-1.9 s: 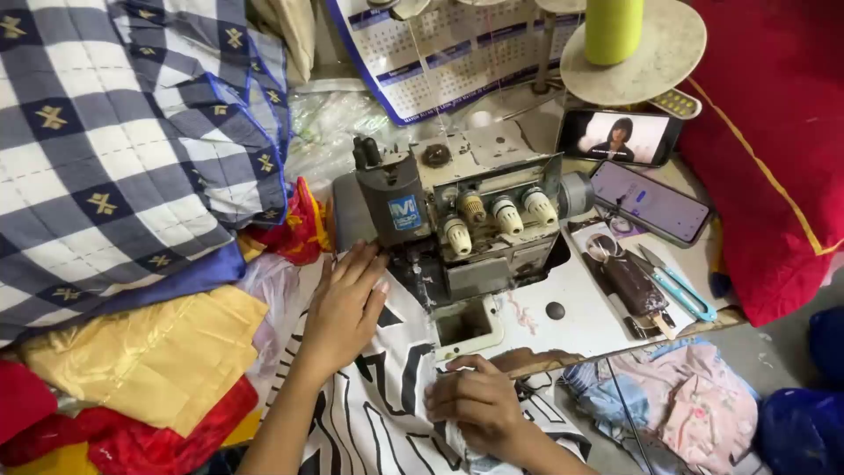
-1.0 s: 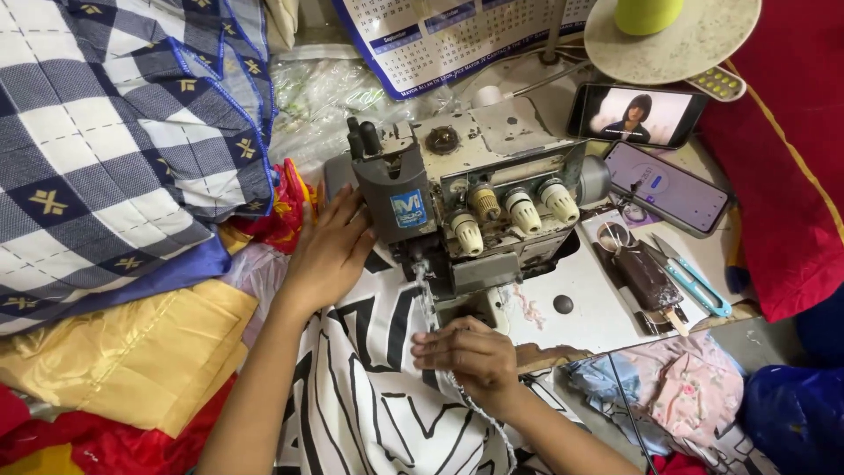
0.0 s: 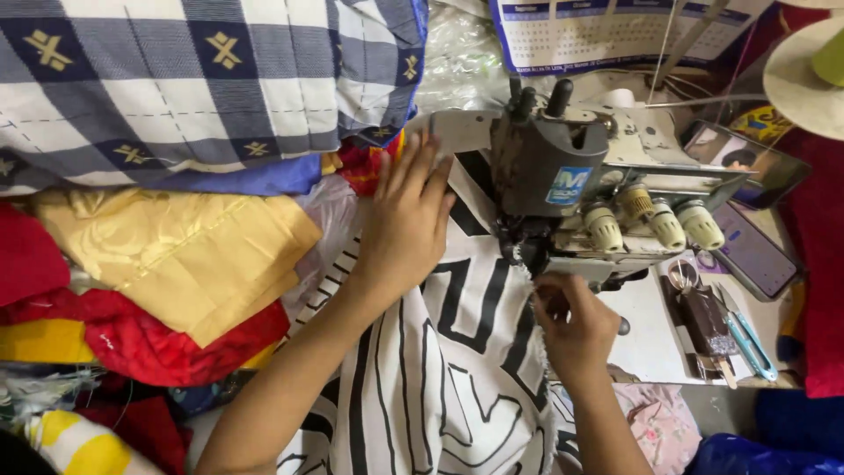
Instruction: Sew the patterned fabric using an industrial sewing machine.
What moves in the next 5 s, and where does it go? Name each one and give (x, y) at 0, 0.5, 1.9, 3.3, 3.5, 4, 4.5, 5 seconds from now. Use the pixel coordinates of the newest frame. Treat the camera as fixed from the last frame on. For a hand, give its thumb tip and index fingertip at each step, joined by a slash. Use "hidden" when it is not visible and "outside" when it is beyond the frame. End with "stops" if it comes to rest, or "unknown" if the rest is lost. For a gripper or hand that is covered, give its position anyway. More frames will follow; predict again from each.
black and white patterned fabric: (429, 343) (421, 346) (419, 333) (403, 335) (404, 330) (407, 344) (396, 358) (385, 307)
left hand: (450, 195)/(451, 158) (488, 237)/(504, 213) (423, 324)/(411, 285) (497, 241)/(503, 224) (493, 235)/(500, 219) (477, 226)/(493, 204) (541, 294)/(517, 301) (580, 332)/(578, 333)
right hand: (540, 290)/(539, 281) (538, 427)/(506, 404) (502, 440)/(513, 430) (547, 441)/(521, 427) (559, 435)/(522, 425) (515, 429)/(513, 428) (530, 442)/(515, 442) (538, 442)/(518, 437)

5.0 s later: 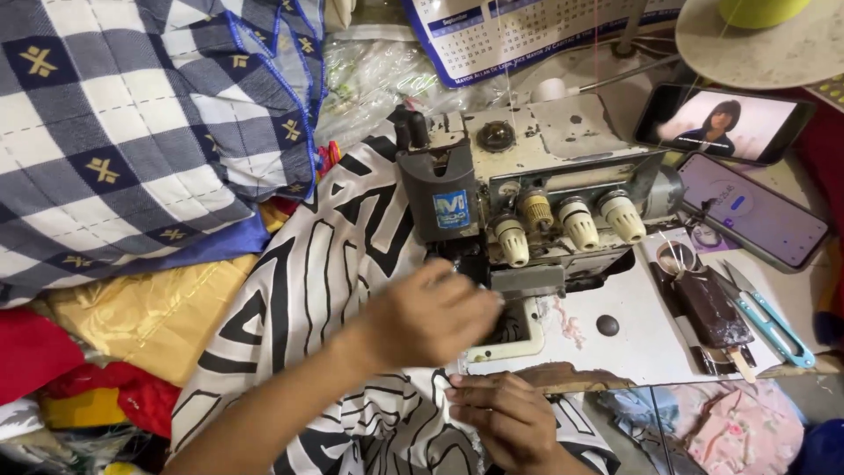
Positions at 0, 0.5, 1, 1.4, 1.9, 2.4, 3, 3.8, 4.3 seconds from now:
black and white patterned fabric: (336, 310) (359, 333) (361, 326) (362, 319) (383, 345) (409, 248) stops
chocolate ice cream bar: (712, 310) (712, 310) (712, 310) (712, 310) (712, 310) (712, 310) (748, 310) (806, 311) (836, 398)
left hand: (496, 304)/(492, 306) (421, 230)/(433, 204) (419, 209)/(432, 174) (415, 196)/(431, 162) (394, 199)/(405, 163) (571, 397)/(594, 389) (684, 442)/(729, 384) (735, 431)/(759, 373) (746, 416)/(726, 361)
right hand: (467, 417)/(450, 414) (460, 406)/(465, 406) (457, 383)/(453, 380) (447, 363)/(451, 358) (504, 452)/(501, 443) (749, 385)/(764, 372) (814, 389)/(823, 387) outside outside

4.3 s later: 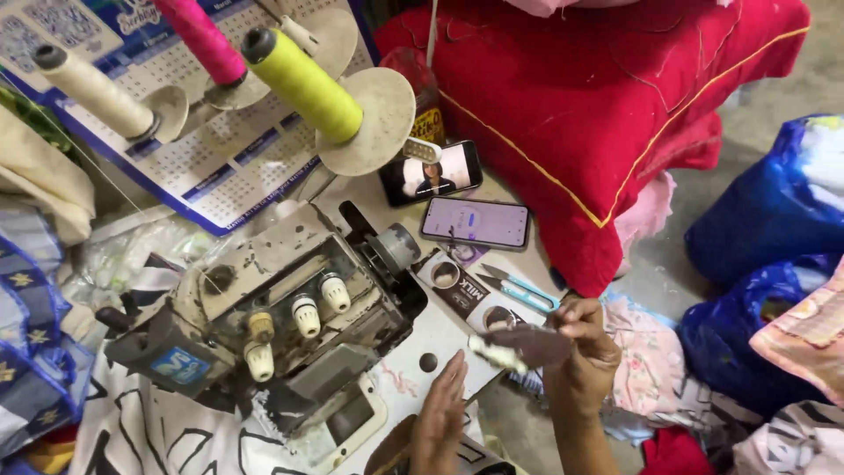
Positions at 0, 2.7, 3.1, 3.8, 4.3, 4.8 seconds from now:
chocolate ice cream bar: (525, 347) (778, 435) (760, 418) outside hidden hidden
right hand: (563, 343)/(564, 334) (826, 412)/outside (812, 394)/(815, 389) (798, 439)/(814, 444) (799, 468)/outside (751, 433)/(760, 437)

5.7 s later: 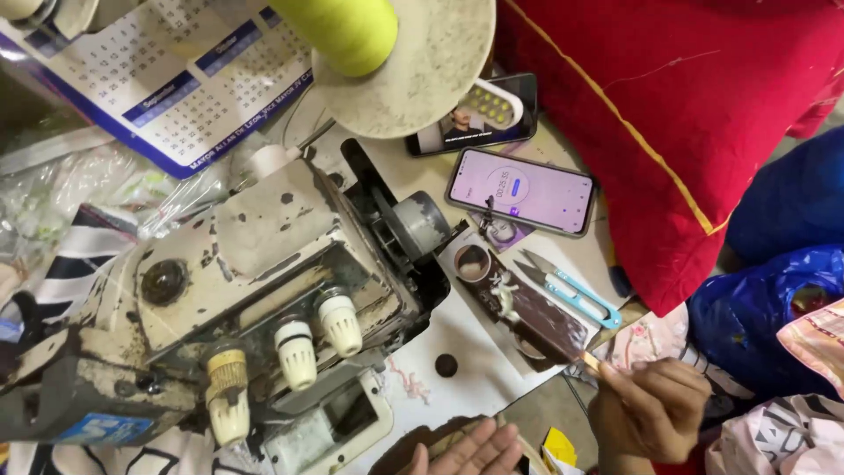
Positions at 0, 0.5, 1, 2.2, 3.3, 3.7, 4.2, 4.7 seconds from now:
black and white patterned fabric: (86, 257) (86, 257) (86, 257) outside outside outside outside outside
chocolate ice cream bar: (543, 321) (506, 292) (471, 294) stops
left hand: (420, 444)/(493, 426) outside/(443, 457) outside (177, 331)/(189, 285) (174, 307)/(159, 260) (187, 367)/(186, 317) (191, 368)/(189, 321) (180, 374)/(198, 326)
right hand: (613, 356)/(611, 370) (555, 334)/(559, 340) (492, 371)/(493, 382) outside outside (271, 400)/(250, 403) (272, 361)/(273, 362) outside

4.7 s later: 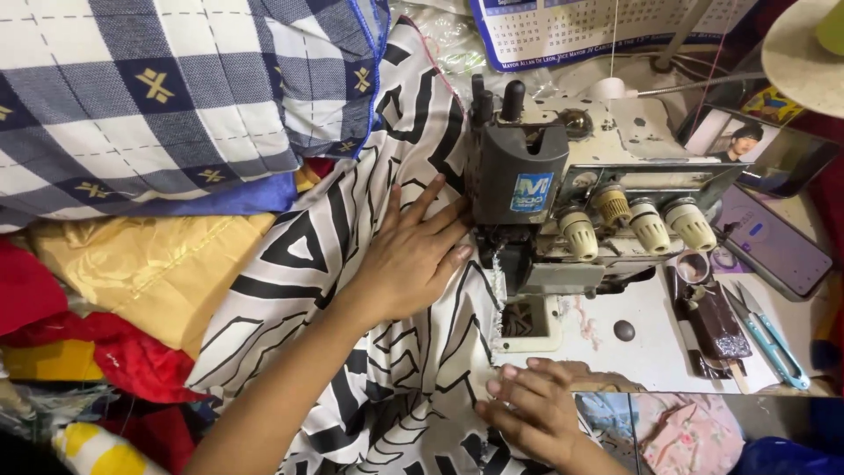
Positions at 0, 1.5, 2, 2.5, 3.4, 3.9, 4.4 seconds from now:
black and white patterned fabric: (382, 336) (391, 338) (406, 322) (408, 319) (403, 330) (386, 350) (388, 343)
left hand: (468, 246)/(478, 217) (471, 251)/(485, 229) (479, 235)/(490, 211) (486, 218)/(497, 192) (480, 218)/(488, 194) (463, 261)/(474, 253) (461, 254)/(477, 232)
right hand: (474, 403)/(482, 404) (502, 433)/(504, 431) (499, 415)/(504, 409) (517, 388)/(518, 391) (545, 326)/(550, 319) (479, 412)/(478, 411) outside/(480, 457)

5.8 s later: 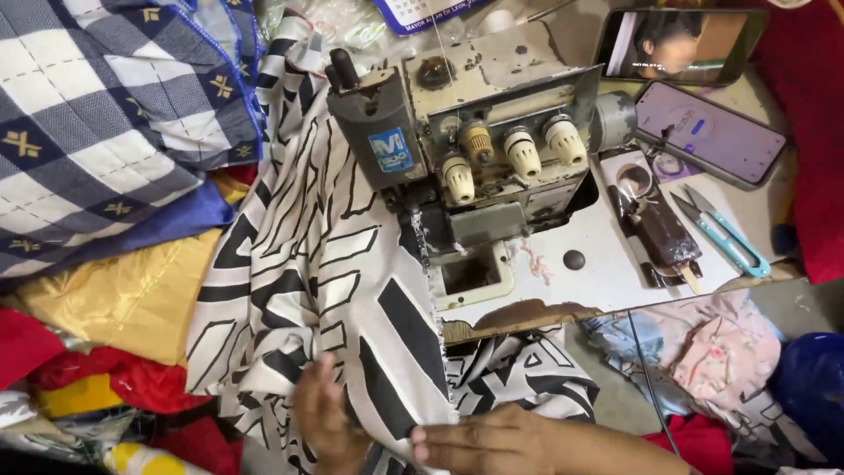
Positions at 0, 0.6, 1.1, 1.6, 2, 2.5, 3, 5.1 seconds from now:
black and white patterned fabric: (330, 284) (325, 310) (331, 311) (330, 306) (331, 303) (348, 310) (342, 284) (312, 309)
left hand: (369, 412)/(321, 403) outside/(224, 370) (375, 213)/(390, 184) (378, 195)/(395, 179) (376, 189)/(393, 163) (390, 188)/(397, 161) unknown
right hand: outside/(425, 453) (439, 463)/(435, 446) (439, 430)/(432, 425) (438, 414)/(438, 417) (430, 413)/(432, 416) (467, 290)/(443, 279) (452, 254)/(429, 248) (429, 467)/outside

